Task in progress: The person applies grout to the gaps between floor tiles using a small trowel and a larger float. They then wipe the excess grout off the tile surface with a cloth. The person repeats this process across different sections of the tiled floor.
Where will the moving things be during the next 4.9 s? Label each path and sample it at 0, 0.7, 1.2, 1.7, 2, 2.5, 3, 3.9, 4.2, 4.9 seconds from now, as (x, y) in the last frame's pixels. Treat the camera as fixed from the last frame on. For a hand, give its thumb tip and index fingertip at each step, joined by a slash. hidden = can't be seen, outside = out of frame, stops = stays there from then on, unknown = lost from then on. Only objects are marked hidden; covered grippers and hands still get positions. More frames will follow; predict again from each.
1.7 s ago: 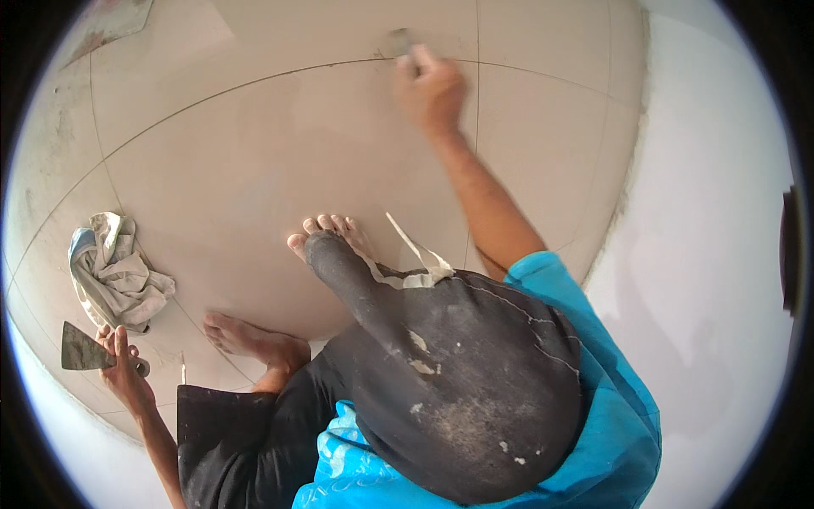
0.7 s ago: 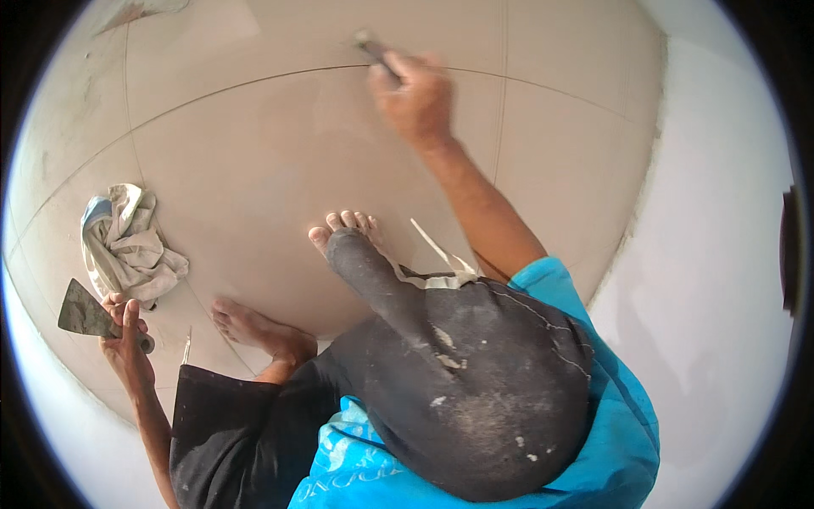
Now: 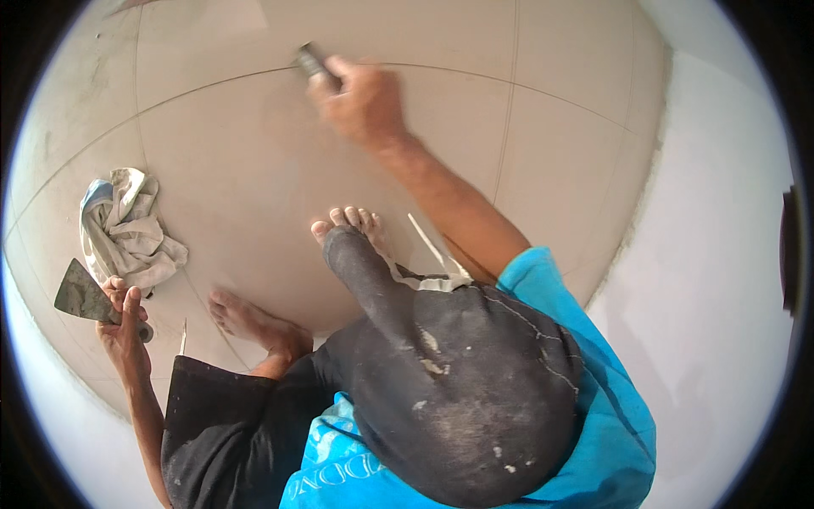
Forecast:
triangular metal putty knife: (93, 300) (95, 312) (98, 327) (105, 336) (113, 357) (128, 343) (136, 340) stops
small gray rectangular grout float: (317, 67) (268, 83) (376, 58) (217, 92) (272, 53) (217, 83) (180, 102) (219, 85) (303, 52) hidden
left hand: (132, 292)/(125, 295) (131, 300)/(124, 311) (131, 314)/(125, 324) (139, 322)/(130, 334) (145, 339)/(138, 355) (163, 331)/(153, 344) (169, 329)/(159, 342) stops
right hand: (332, 85)/(337, 77) (283, 97)/(297, 95) (376, 79)/(383, 78) (228, 104)/(238, 94) (275, 48)/(277, 43) (242, 102)/(226, 85) (195, 119)/(188, 104) (235, 72)/(220, 80) (318, 57)/(298, 48) (159, 98)/(151, 95)

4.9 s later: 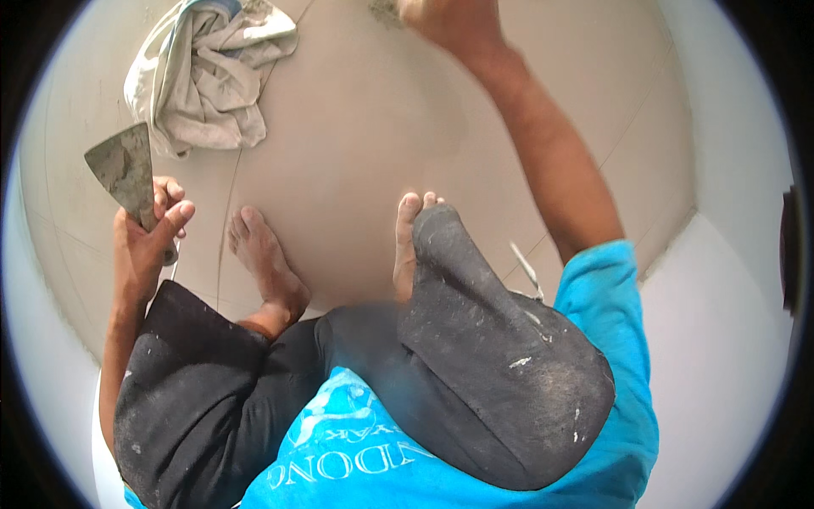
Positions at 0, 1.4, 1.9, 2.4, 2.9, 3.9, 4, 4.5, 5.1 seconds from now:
triangular metal putty knife: (132, 187) (129, 187) (131, 177) (130, 182) (134, 173) (134, 190) (138, 190) (136, 184) (105, 118)
small gray rectangular grout float: hidden outside (541, 92) (516, 55) (571, 129) (613, 189) (582, 136) outside (284, 2)
left hand: (186, 208)/(163, 211) (180, 211)/(159, 211) (182, 203)/(161, 204) (182, 204)/(163, 202) (185, 198)/(165, 200) (188, 209)/(168, 211) (192, 212)/(171, 213) (194, 200)/(176, 199) (198, 84)/(199, 54)
right hand: outside (389, 9)/(404, 17) (533, 115)/(546, 101) (507, 67)/(519, 66) (561, 150)/(575, 136) (606, 173)/(610, 180) (578, 136)/(585, 143) outside (288, 43)/(309, 16)

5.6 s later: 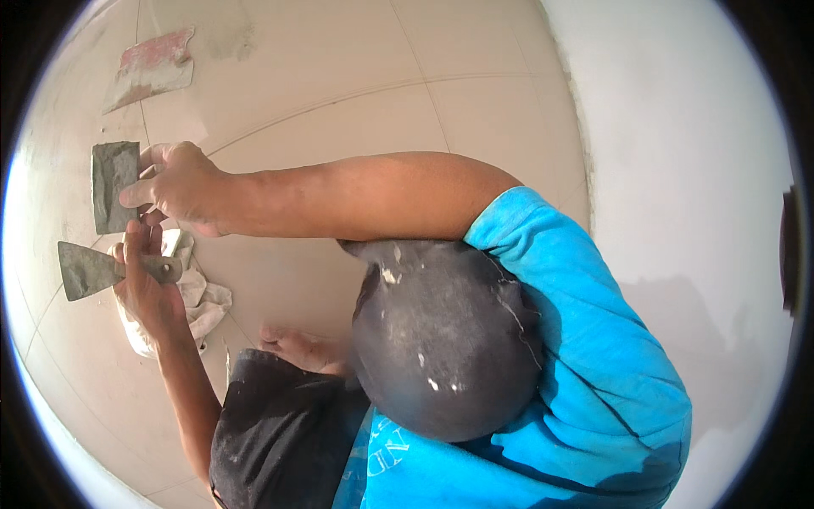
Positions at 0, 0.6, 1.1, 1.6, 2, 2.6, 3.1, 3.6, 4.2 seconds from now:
triangular metal putty knife: (107, 270) (92, 334) (81, 275) (93, 287) (94, 245) (90, 331) (95, 340) (72, 353) (67, 383)
small gray rectangular grout float: (116, 186) (471, 82) (364, 96) (375, 93) (159, 160) (106, 254) (101, 276) (61, 291) hidden
grout-stained red flat sheet: (153, 67) (153, 67) (153, 67) (153, 67) (153, 67) (146, 98) (138, 46) (111, 95) (68, 305)
left hand: (132, 230)/(132, 244) (116, 309)/(122, 324) (124, 277)/(115, 299) (145, 280)/(136, 297) (138, 205)/(132, 217) (110, 284)/(108, 299) (106, 309)/(107, 323) (68, 312)/(74, 327) (54, 350)/(58, 345)
right hand: (126, 198)/(132, 182) (469, 77)/(473, 75) (378, 107)/(380, 100) (378, 101)/(382, 94) (172, 143)/(175, 146) (157, 78)/(162, 47) (137, 68)/(138, 58) (126, 86)/(120, 80) (50, 289)/(57, 299)

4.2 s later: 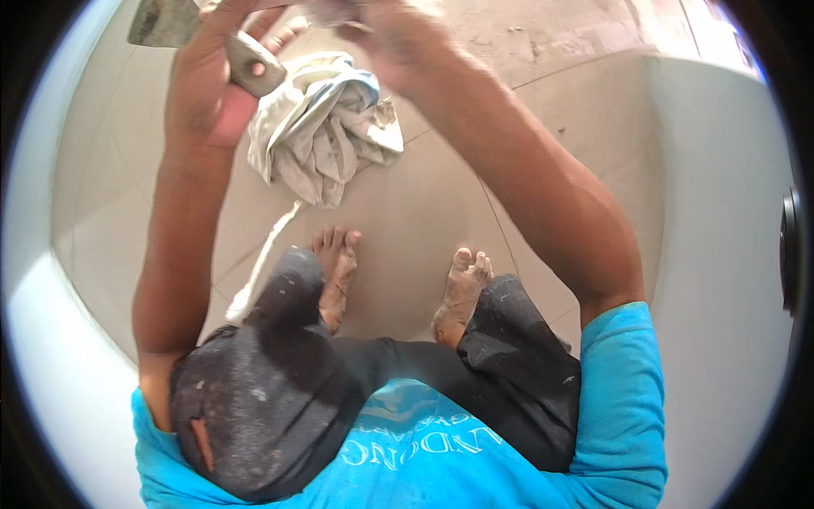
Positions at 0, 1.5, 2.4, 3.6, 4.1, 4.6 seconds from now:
triangular metal putty knife: (188, 29) outside outside outside outside outside
small gray rectangular grout float: hidden (307, 503) outside (329, 506) (342, 501) (350, 503)
crumpled white and blue cloth: (323, 127) (271, 399) (242, 262) (369, 85) (296, 322) (304, 323)
grout-stained red flat sheet: (328, 9) (282, 485) (345, 506) (307, 473) (327, 471) (330, 473)
right hand: outside (271, 364)/(254, 355) (228, 233)/(199, 228) (383, 103)/(342, 73) (315, 308)/(274, 307) (333, 302)/(287, 305)

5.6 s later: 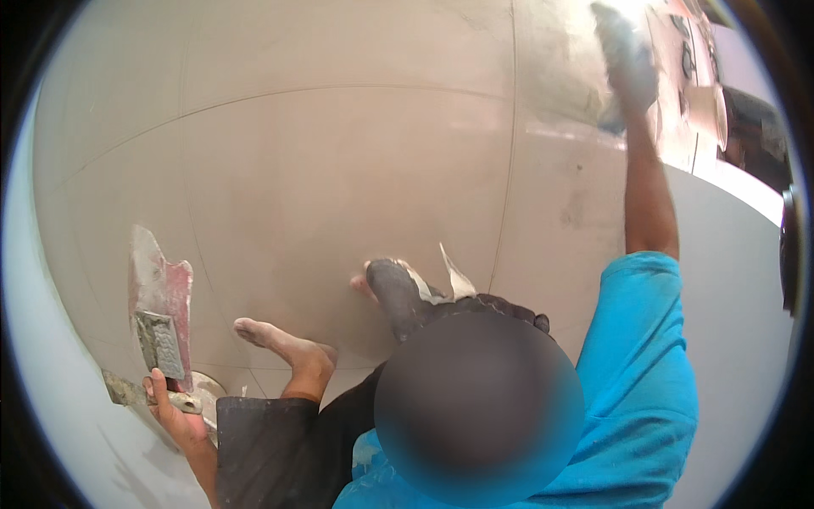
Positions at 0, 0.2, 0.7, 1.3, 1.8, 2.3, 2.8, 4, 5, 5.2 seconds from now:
triangular metal putty knife: (137, 394) (142, 398) (159, 411) (162, 428) (157, 416) hidden hidden hidden hidden hidden
small gray rectangular grout float: (159, 345) (151, 343) (151, 364) (160, 384) (152, 346) hidden hidden hidden hidden hidden
crumpled white and blue cloth: (623, 61) (615, 72) (256, 223) (195, 246) outside outside hidden outside (65, 255) (85, 244)
grout-stained red flat sheet: (161, 300) (148, 301) (138, 324) (144, 341) (148, 301) hidden hidden hidden hidden hidden
left hand: (151, 370)/(155, 388) (151, 372)/(155, 376) (157, 397)/(155, 385) (164, 408)/(161, 397) (156, 391)/(156, 384) unknown
right hand: (619, 55)/(625, 37) outside (251, 261)/(228, 243) (202, 275)/(182, 278) outside unknown

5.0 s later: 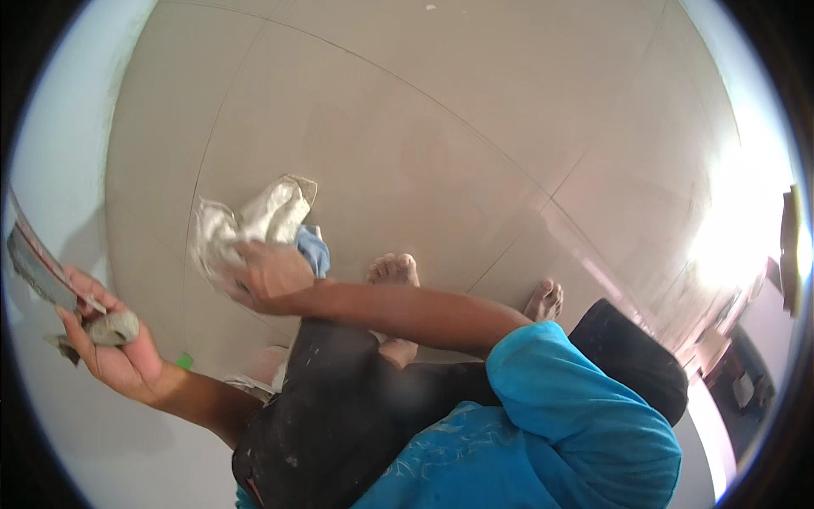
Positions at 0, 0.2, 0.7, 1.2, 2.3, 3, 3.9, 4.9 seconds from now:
triangular metal putty knife: (86, 336) (47, 251) (53, 264) (64, 328) (178, 462) (182, 486) (154, 348) (218, 346)
small gray rectangular grout float: (38, 271) hidden (29, 183) (30, 261) (143, 436) (142, 451) (251, 284) (540, 263)
crumpled white and blue cloth: (259, 234) (253, 200) (540, 18) (779, 260) (492, 87) (279, 297) (693, 359) (693, 359)
grout-stained red flat sheet: (48, 255) hidden (36, 164) (31, 234) (135, 421) (115, 420) (238, 251) (239, 280)
left hand: (64, 313)/(59, 273) (36, 229)/(39, 199) (40, 232)/(43, 194) (46, 310)/(46, 259) (170, 451)/(157, 425) (170, 473)/(150, 441) (221, 334)/(208, 336) (244, 332)/(241, 323)
right hand: (235, 291)/(225, 262) (250, 263)/(229, 246) (519, 28)/(516, 9) (743, 196)/(750, 194) (501, 48)/(508, 24) (301, 332)/(289, 324) (567, 289)/(599, 265) (560, 271)/(550, 238)

